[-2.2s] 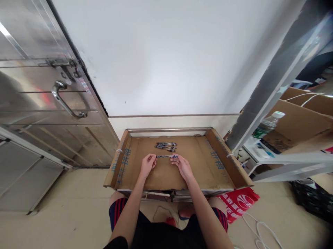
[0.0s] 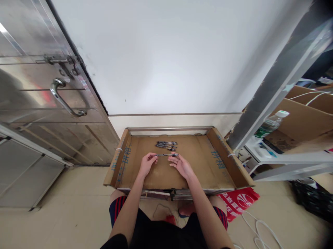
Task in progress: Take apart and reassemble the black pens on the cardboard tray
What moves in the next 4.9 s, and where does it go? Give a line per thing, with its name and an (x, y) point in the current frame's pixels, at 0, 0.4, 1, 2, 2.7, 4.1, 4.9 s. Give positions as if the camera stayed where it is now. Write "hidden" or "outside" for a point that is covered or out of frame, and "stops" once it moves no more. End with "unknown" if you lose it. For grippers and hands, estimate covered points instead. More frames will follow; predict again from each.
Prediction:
black pen: (166, 155) (167, 155) (167, 159) (168, 166) stops

